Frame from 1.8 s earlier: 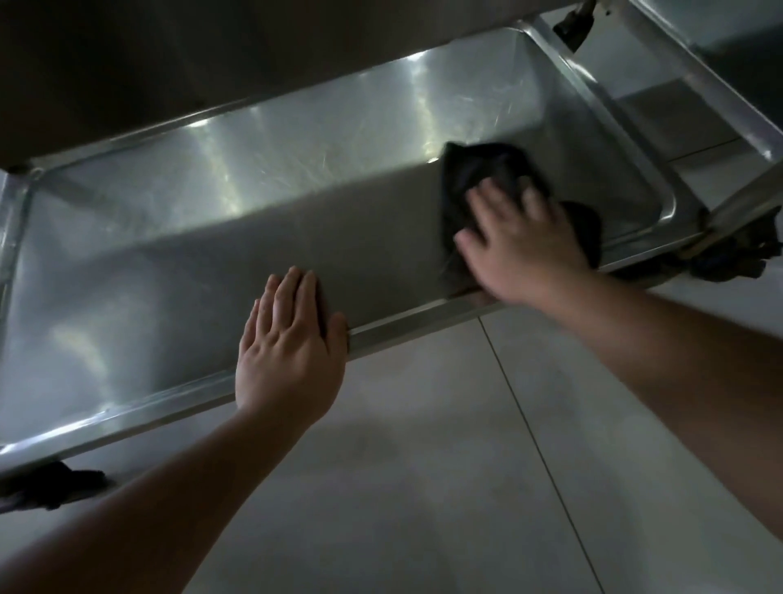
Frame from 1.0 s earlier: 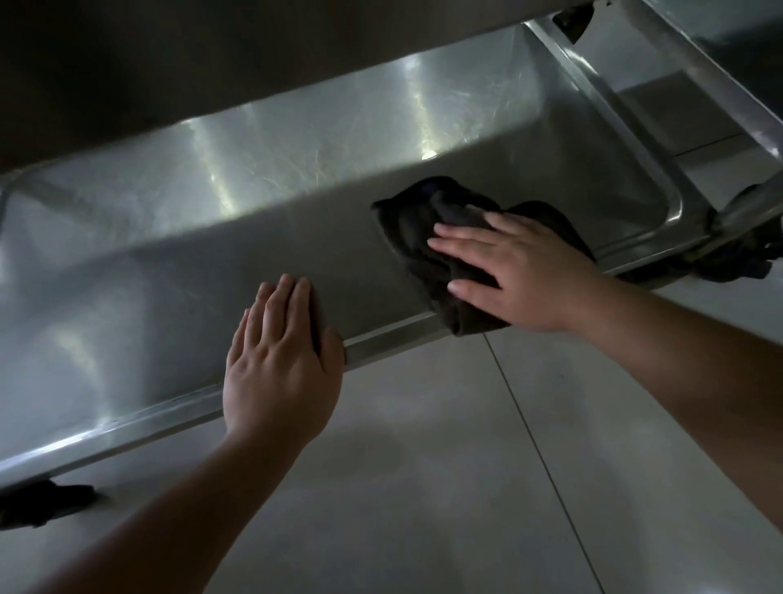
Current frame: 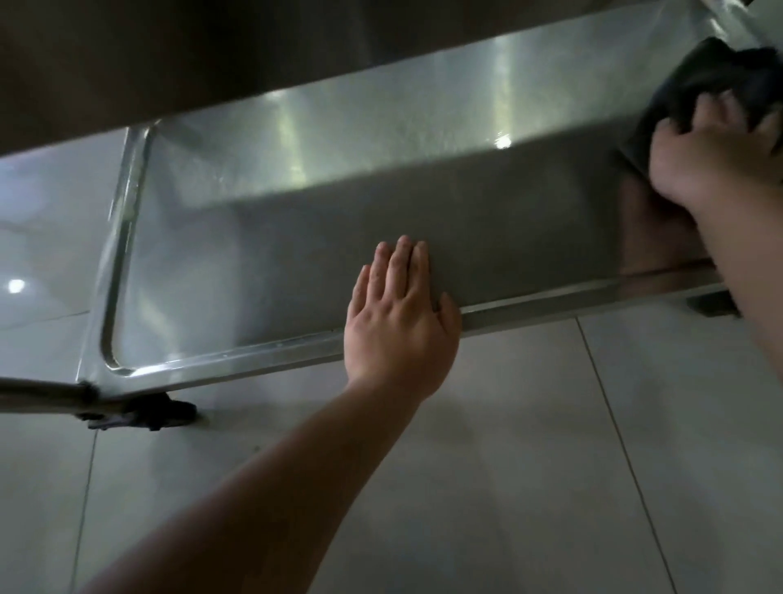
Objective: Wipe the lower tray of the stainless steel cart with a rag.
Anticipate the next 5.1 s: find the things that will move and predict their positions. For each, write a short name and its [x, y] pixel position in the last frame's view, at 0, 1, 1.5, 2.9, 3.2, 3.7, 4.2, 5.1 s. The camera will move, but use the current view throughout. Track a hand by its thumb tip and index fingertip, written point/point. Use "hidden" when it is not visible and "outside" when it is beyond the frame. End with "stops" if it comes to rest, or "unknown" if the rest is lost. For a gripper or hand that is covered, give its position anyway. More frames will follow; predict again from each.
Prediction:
dark rag: [710, 98] [604, 110] [327, 245] [705, 180] [420, 273] [349, 321] [478, 273] [628, 266]
left hand: [443, 289]/[414, 240] [256, 294]/[225, 257] [248, 293]/[224, 257] [254, 291]/[231, 257] [261, 295]/[232, 255] [305, 294]/[296, 261] [323, 327]/[320, 299] [406, 346]/[378, 291]
right hand: [666, 120]/[706, 102] [580, 122]/[618, 94] [328, 288]/[311, 244] [629, 203]/[676, 181] [372, 366]/[397, 274] [371, 365]/[344, 360] [469, 335]/[472, 277] [602, 321]/[617, 281]

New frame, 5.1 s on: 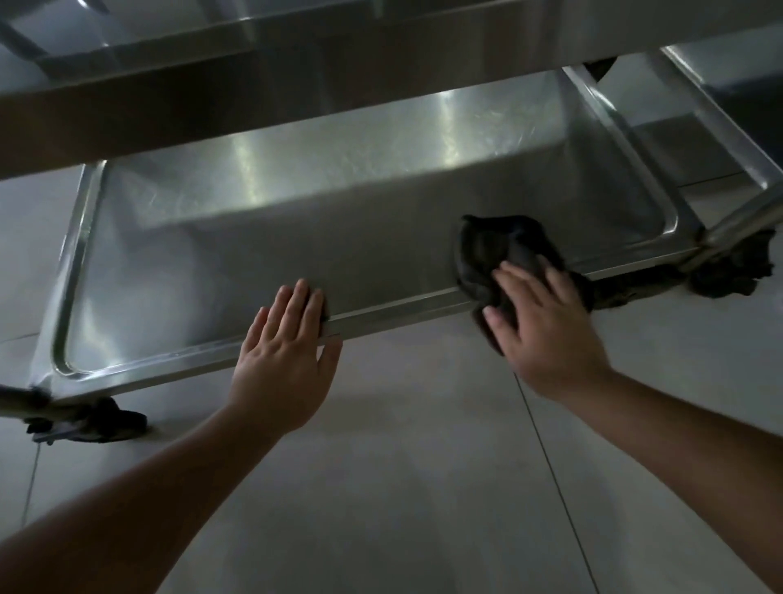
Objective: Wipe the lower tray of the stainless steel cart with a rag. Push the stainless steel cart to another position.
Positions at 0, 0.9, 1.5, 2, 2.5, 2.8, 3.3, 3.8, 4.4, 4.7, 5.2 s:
dark rag: [509, 263] [202, 323] [101, 271] [265, 225] [257, 291] [372, 230] [306, 350] outside hidden hidden hidden
left hand: [337, 335]/[316, 293] [123, 433]/[78, 370] [91, 446]/[60, 380] [81, 424]/[70, 381] [143, 419]/[127, 350] [220, 393]/[214, 327] [248, 414]/[253, 384] outside unknown
right hand: [492, 307]/[506, 277] [194, 366]/[189, 331] [78, 312]/[88, 277] [228, 259]/[259, 224] [251, 339]/[247, 293] [331, 262]/[355, 230] [345, 389]/[313, 373] outside unknown

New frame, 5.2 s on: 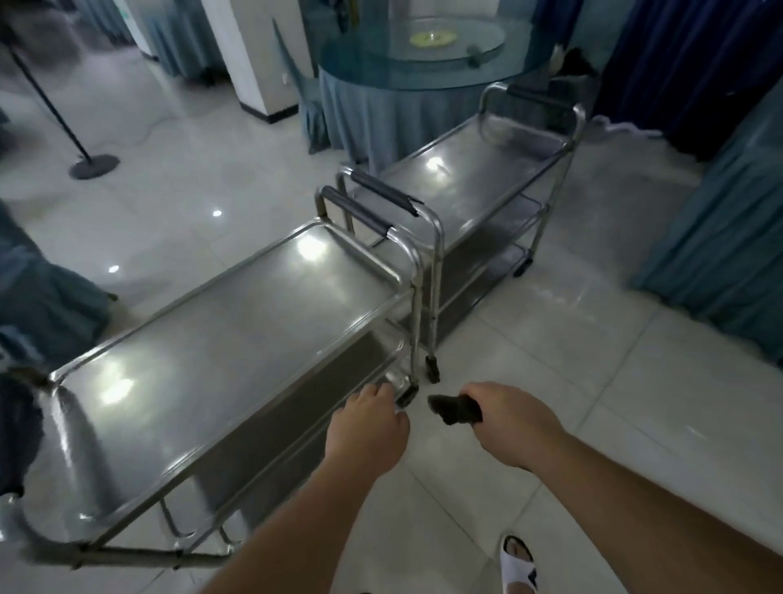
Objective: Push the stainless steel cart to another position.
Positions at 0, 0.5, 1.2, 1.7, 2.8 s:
dark rag: [459, 409] [628, 328] [500, 220] [402, 192] [379, 223]
left hand: [401, 408]/[393, 398] [563, 325]/[546, 311] [441, 247]/[434, 247] [372, 243]/[358, 244] [362, 260]/[347, 264]
right hand: [478, 414]/[464, 411] [659, 335]/[645, 330] [501, 218]/[501, 216] [403, 193]/[406, 191] [390, 239]/[371, 235]

